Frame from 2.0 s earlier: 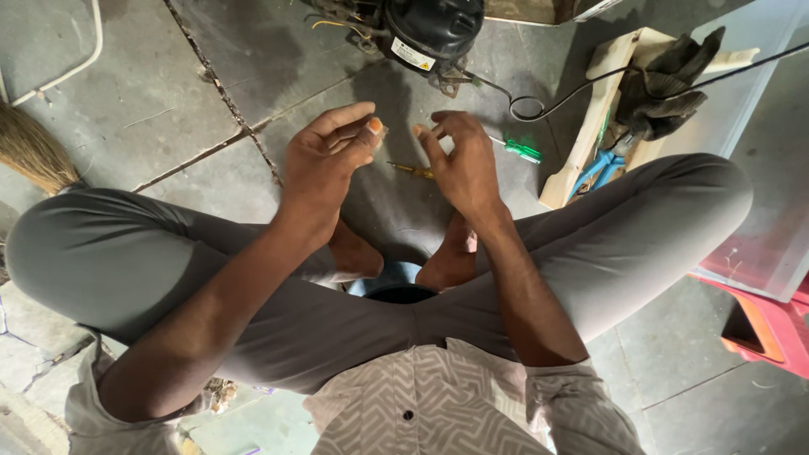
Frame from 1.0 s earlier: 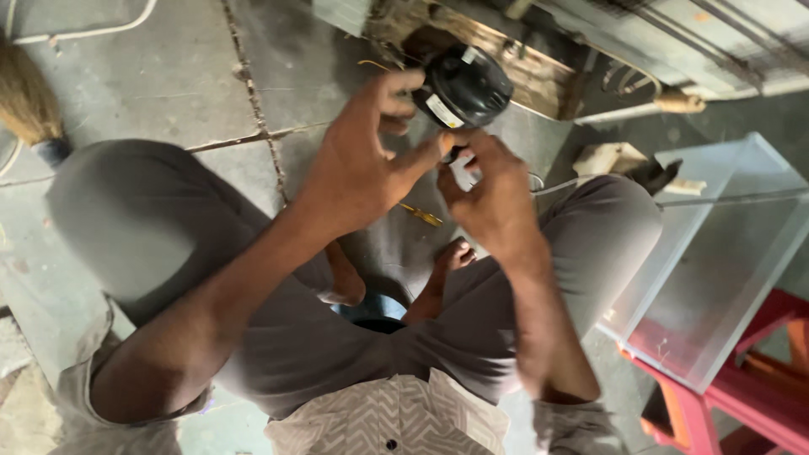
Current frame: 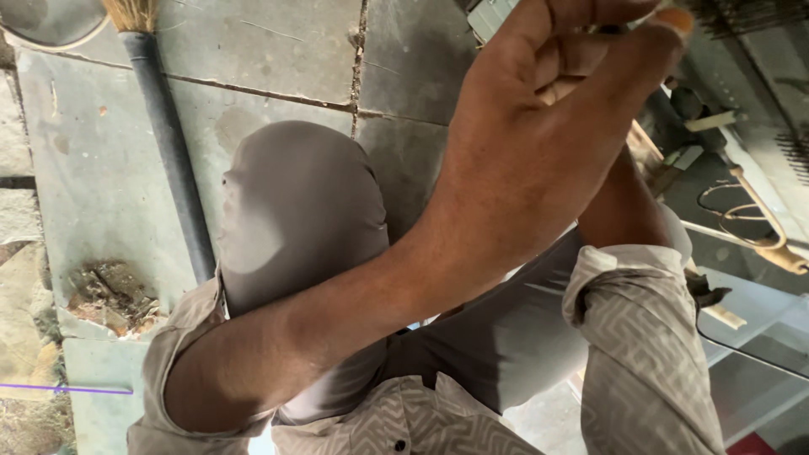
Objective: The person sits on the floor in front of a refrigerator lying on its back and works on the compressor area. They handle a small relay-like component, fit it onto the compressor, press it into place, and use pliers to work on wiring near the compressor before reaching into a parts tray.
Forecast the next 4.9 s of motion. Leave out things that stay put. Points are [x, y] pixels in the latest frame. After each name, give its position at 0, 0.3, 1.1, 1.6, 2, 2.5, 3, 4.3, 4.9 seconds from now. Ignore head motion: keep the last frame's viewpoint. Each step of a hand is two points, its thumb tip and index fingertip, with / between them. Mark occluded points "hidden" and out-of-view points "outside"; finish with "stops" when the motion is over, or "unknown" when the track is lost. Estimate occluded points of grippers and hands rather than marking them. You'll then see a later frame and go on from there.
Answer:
left hand: [659, 47]/[655, 58] [642, 46]/[641, 60] [768, 141]/[752, 156] [429, 90]/[446, 112] [520, 231]/[537, 249] [534, 235]/[538, 255] [507, 205]/[512, 174] [634, 185]/[628, 159] [605, 169]/[602, 138]
right hand: [545, 64]/[562, 46] [539, 72]/[562, 50] [529, 87]/[563, 59] unknown

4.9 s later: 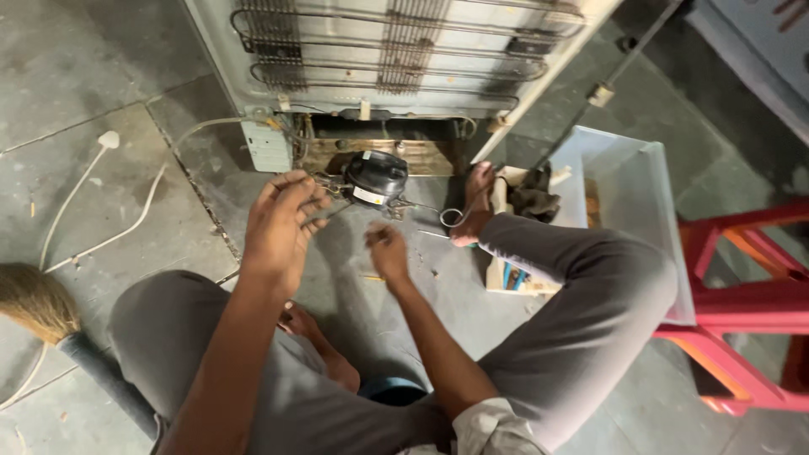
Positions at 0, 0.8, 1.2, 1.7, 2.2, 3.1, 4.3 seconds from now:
left hand: [304, 184]/[303, 176] [330, 199]/[333, 196] [320, 197]/[324, 196] [322, 201]/[326, 197] [321, 206]/[324, 203] [321, 213]/[325, 210] [298, 210]/[304, 209]
right hand: [369, 229]/[367, 224] [394, 164]/[398, 160] [401, 162]/[395, 166] [403, 175]/[397, 165] [407, 163]/[404, 157] [399, 165]/[402, 162] [339, 150]/[338, 138]

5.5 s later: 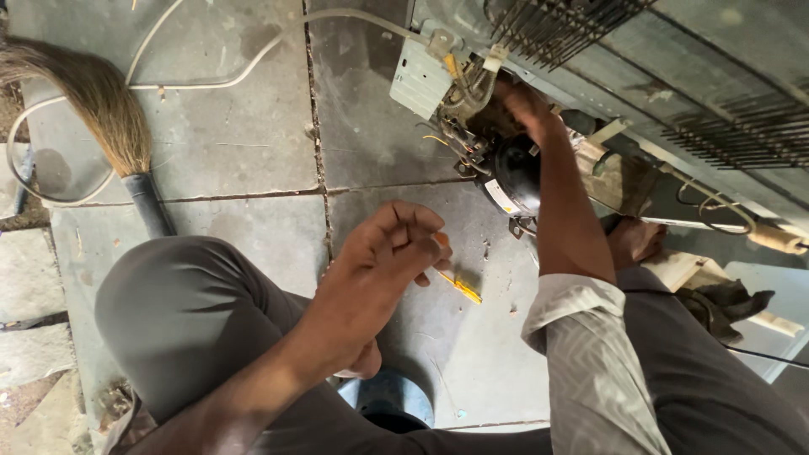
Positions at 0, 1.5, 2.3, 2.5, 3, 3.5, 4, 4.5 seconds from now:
left hand: [430, 244]/[438, 229] [441, 243]/[449, 223] [448, 245]/[451, 223] [457, 250]/[458, 226] [465, 252]/[465, 232] [460, 248]/[460, 225] [458, 251]/[461, 227] [451, 247]/[453, 228]
right hand: [501, 107]/[510, 75] [491, 122]/[488, 100] [485, 125]/[491, 97] [491, 108]/[501, 94] [470, 137]/[480, 85] [471, 139]/[488, 92] [439, 194]/[462, 181] [408, 253]/[425, 242]

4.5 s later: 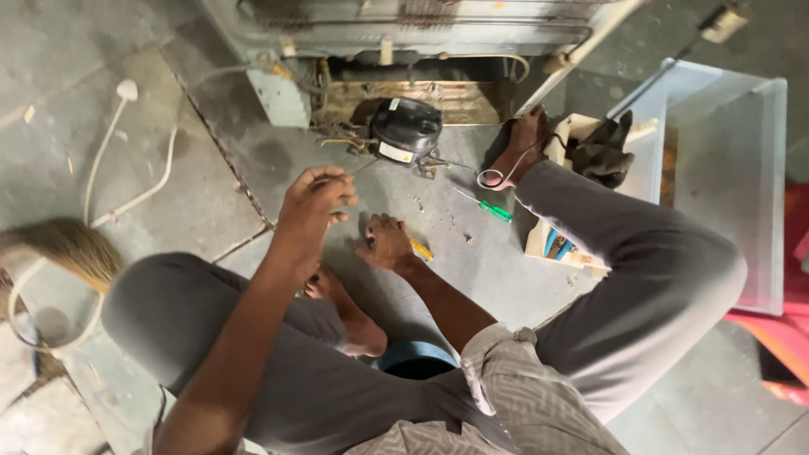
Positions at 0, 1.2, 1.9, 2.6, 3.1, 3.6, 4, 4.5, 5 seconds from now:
rubber mounting grommet: hidden [432, 186] [424, 184] [425, 180] [431, 178] [441, 167] [441, 173] [440, 168] [441, 166]
left hand: [341, 182]/[342, 173] [354, 195]/[355, 190] [357, 196]/[358, 193] [361, 197]/[359, 191] [437, 162]/[449, 132] [451, 163]/[453, 143] [454, 167]/[462, 139] [452, 159]/[462, 148] [452, 158]/[461, 149]
right hand: [362, 241]/[372, 226] [420, 180]/[436, 171] [428, 178]/[422, 165] [434, 171]/[424, 165] [440, 167]/[435, 158] [446, 147]/[440, 146] [442, 159]/[447, 147] [450, 154]/[444, 145] [451, 152]/[438, 148]

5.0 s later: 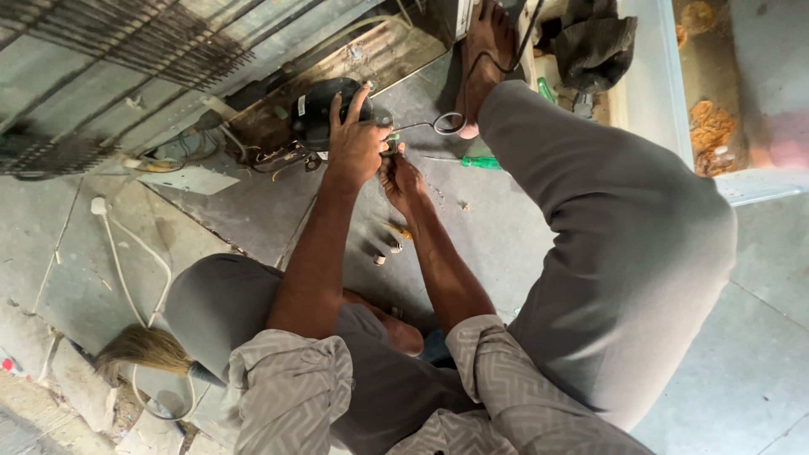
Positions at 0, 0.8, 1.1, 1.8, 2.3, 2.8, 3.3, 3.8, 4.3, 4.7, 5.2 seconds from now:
rubber mounting grommet: [379, 259] [379, 259] [379, 259] [379, 259] [379, 259] [379, 259] [379, 259] [379, 259] [379, 259] [375, 254] [331, 215]
left hand: [395, 139]/[401, 122] [396, 137]/[404, 120] [397, 140]/[402, 122] [396, 140]/[401, 123] [394, 141]/[400, 125] [394, 141]/[399, 124] [396, 142]/[401, 124] [399, 143]/[403, 121] [375, 247]/[358, 228] [389, 252]/[372, 235] [336, 211]/[321, 198]
right hand: [395, 127]/[377, 133] [385, 138]/[375, 130] [387, 130]/[371, 130] [386, 131]/[369, 129] [392, 123]/[370, 136] [398, 121]/[375, 141] [400, 124]/[378, 148] [403, 124]/[378, 144] [406, 148]/[380, 158] [356, 189]/[357, 199] [323, 207]/[316, 214]

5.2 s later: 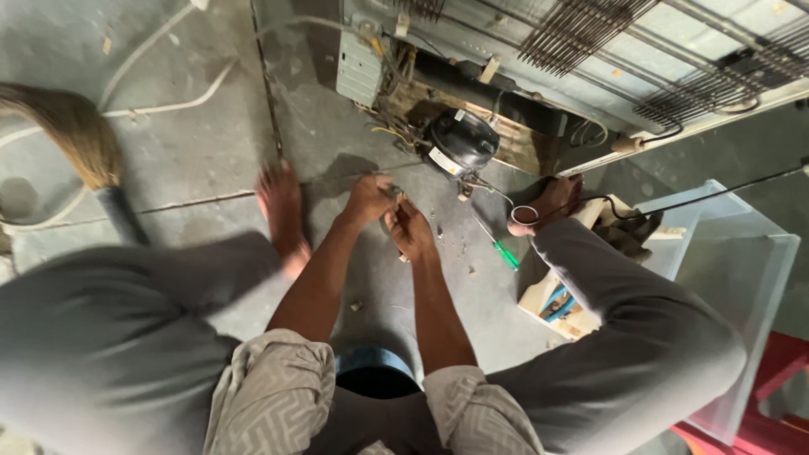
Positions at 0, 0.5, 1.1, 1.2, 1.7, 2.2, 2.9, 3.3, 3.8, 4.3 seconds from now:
rubber mounting grommet: [392, 192] [405, 158] [409, 153] stops
left hand: [404, 194]/[399, 175] [406, 137]/[409, 139] [409, 143]/[415, 135] [412, 146]/[414, 124] [409, 139]/[410, 133] [404, 132]/[418, 144] [403, 131]/[423, 143] [408, 136]/[420, 152] [404, 128]/[419, 156] [402, 136]/[425, 148]
right hand: [400, 182]/[391, 182] [467, 114]/[470, 108] [455, 114]/[469, 105] [455, 115]/[468, 105] [458, 118]/[472, 108] stops

